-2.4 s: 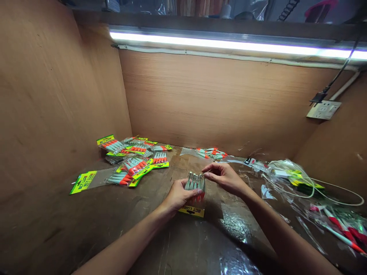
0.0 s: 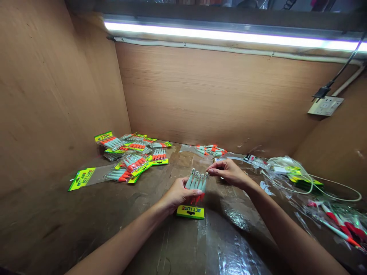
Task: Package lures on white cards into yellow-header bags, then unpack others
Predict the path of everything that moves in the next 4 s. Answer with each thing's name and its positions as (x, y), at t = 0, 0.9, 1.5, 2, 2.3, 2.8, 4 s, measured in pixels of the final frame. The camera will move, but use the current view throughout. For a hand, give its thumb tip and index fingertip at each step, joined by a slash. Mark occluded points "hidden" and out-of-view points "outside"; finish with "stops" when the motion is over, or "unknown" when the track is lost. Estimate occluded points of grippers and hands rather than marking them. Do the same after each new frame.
clear bag with yellow header: (194, 196) (189, 184) (186, 186) (185, 183) (186, 184) (188, 187) hidden
white and orange lure: hidden (193, 172) (192, 171) (191, 169) (193, 171) (197, 174) (222, 206)
left hand: (203, 192)/(200, 187) (194, 176)/(191, 175) (195, 176)/(194, 177) (196, 178)/(193, 175) (198, 179)/(194, 178) (200, 183)/(196, 183) unknown
right hand: (209, 172)/(207, 173) (196, 184)/(196, 188) (193, 184)/(193, 191) (193, 183)/(191, 181) (201, 169)/(201, 166) (198, 172)/(198, 169) (223, 196)/(224, 198)

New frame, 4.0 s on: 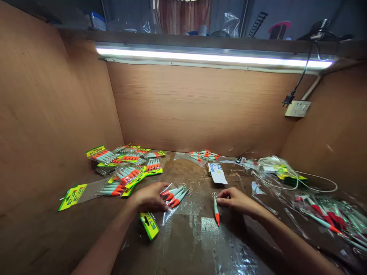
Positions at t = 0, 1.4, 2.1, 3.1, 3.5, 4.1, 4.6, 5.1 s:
black needle-nose pliers: (330, 256) (330, 256) (339, 259) (214, 200) (216, 205) (218, 206) (218, 206) (213, 208)
white and orange lure: (216, 210) (214, 206) (213, 194) (196, 191) (197, 192) (198, 193) (201, 194) (201, 194)
right hand: (216, 200)/(218, 202) (311, 240)/(309, 228) (317, 252)/(316, 245) (218, 225)/(204, 211) (217, 230)/(204, 218) (219, 230)/(206, 219) (219, 232)/(204, 220) (215, 233)/(201, 219)

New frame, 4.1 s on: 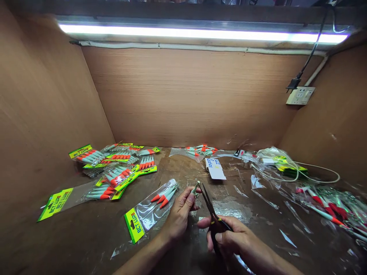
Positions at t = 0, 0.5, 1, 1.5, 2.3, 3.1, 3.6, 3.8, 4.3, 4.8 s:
black needle-nose pliers: (214, 218) (213, 220) (209, 222) (210, 220) (212, 221) (216, 222) (218, 218) (215, 220) (218, 219) (223, 217)
left hand: (194, 194)/(201, 193) (198, 197)/(205, 196) stops
right hand: (217, 237)/(203, 223) (217, 240)/(200, 226) (212, 242)/(196, 225) (209, 235)/(199, 222) (209, 231)/(202, 213) (214, 231)/(209, 233) (218, 232)/(211, 234) (213, 233)/(205, 227) (217, 231)/(211, 233) (224, 230)/(220, 233)

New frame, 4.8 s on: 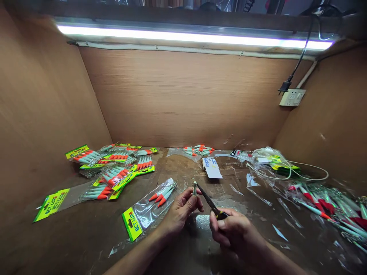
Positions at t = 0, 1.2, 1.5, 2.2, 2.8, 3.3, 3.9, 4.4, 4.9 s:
black needle-nose pliers: (218, 213) (213, 216) (213, 216) (217, 217) (215, 214) (217, 216) (223, 216) (225, 207) (226, 204)
white and orange lure: (194, 193) (195, 194) (195, 194) (196, 194) (193, 193) (192, 193) (182, 181) (179, 192) (193, 204)
white and orange lure: (177, 200) (177, 200) (177, 200) (177, 200) (177, 200) (177, 200) (177, 200) (188, 192) (209, 204)
left hand: (197, 197)/(201, 195) (197, 197)/(203, 194) (197, 197)/(203, 195) (198, 198)/(204, 195) (195, 195)/(201, 193) (194, 194)/(201, 192) (184, 184)/(188, 187) (188, 195)/(184, 204) (205, 205)/(208, 215)
right hand: (219, 225)/(215, 229) (214, 224)/(203, 210) (214, 223)/(204, 210) (213, 221)/(206, 220) (217, 225)/(202, 220) (224, 227)/(202, 219) (228, 225)/(207, 218) (223, 210)/(223, 201) (205, 211)/(198, 210)

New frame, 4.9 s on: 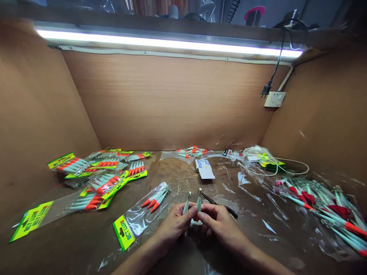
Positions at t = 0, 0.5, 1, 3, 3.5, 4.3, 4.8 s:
clear bag with yellow header: (139, 217) (139, 217) (139, 217) hidden (152, 193) (137, 225) (130, 224)
white and orange lure: (186, 207) (183, 205) (181, 205) (265, 190) outside hidden hidden
white and orange lure: (199, 205) (199, 201) (196, 205) (195, 213) stops
left hand: (197, 206)/(201, 216) (194, 203)/(199, 204) (195, 204)/(196, 210) unknown
right hand: (198, 213)/(191, 212) (200, 209)/(202, 216) (197, 215)/(200, 222) (270, 197)/(268, 193) outside (204, 197)/(200, 191) (196, 217)/(196, 216)

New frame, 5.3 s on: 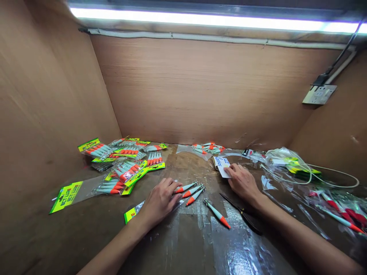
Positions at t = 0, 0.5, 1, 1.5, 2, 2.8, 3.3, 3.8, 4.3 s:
white card with blue lettering: (223, 167) (195, 194) (179, 172) (181, 176) (189, 187) (180, 173) (178, 172) (179, 173) (185, 180)
white and orange lure: (217, 214) (217, 214) (218, 213) (213, 183) (197, 185) (183, 181) (182, 179) (183, 180) (189, 188)
white and orange lure: (192, 192) (192, 192) (192, 192) (192, 192) (194, 192) (196, 192) (223, 176) (210, 186) (202, 173)
white and orange lure: (194, 197) (194, 197) (194, 197) (194, 197) hidden hidden (210, 178) (206, 197) (206, 197)
left hand: (181, 193)/(184, 189) (189, 210)/(191, 175) (175, 188)/(171, 165) (171, 191)/(171, 166) (175, 202)/(185, 174) (173, 187)/(172, 165) (171, 186)/(168, 164) (172, 187)/(170, 165) (171, 195)/(177, 169)
right hand: (231, 176)/(226, 170) (207, 184)/(206, 189) (212, 212)/(223, 209) (217, 184)/(216, 189) (210, 189)/(203, 187) (196, 207)/(192, 204) (228, 169)/(227, 167) (220, 182)/(217, 181) (213, 175)/(209, 172)

